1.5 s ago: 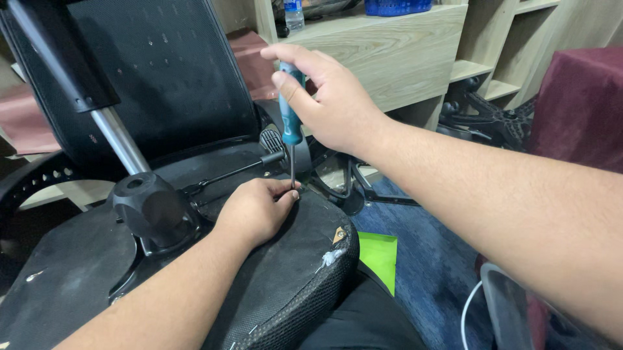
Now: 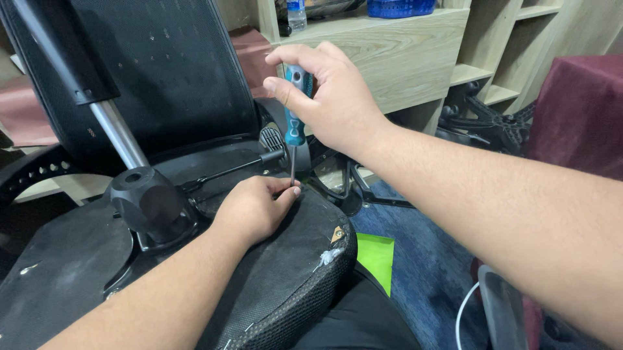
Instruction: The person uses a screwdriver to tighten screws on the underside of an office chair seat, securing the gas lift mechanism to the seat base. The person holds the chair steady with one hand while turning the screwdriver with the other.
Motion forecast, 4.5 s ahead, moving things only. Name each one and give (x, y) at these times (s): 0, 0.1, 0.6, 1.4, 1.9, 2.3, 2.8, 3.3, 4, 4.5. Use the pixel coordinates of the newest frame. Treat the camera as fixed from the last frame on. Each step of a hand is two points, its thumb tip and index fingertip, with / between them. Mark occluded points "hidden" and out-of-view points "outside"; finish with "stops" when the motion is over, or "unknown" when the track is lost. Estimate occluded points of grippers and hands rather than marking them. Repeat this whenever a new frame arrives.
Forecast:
right hand: (276, 91)/(275, 65) (281, 77)/(268, 40) (282, 76)/(263, 39) (273, 93)/(274, 57) (271, 92)/(274, 69) (276, 91)/(273, 66) (274, 94)/(269, 59) (273, 98)/(266, 62) (279, 74)/(258, 52) (281, 78)/(260, 54)

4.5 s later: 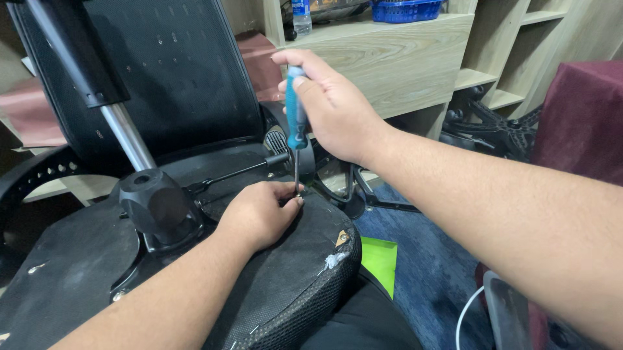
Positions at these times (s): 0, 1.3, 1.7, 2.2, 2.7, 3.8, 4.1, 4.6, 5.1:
left hand: (301, 202)/(301, 190) (302, 204)/(298, 189) (301, 203)/(299, 189) (303, 203)/(298, 185) (301, 206)/(292, 193) (317, 218)/(288, 187) (321, 223)/(291, 187) (321, 225)/(304, 191) (321, 225)/(310, 195)
right hand: (288, 82)/(268, 58) (274, 96)/(271, 57) (275, 104)/(273, 70) (282, 97)/(280, 69) (289, 99)/(285, 58) (284, 80)/(267, 48) (285, 91)/(282, 61) (285, 96)/(286, 53) (276, 88)/(278, 59)

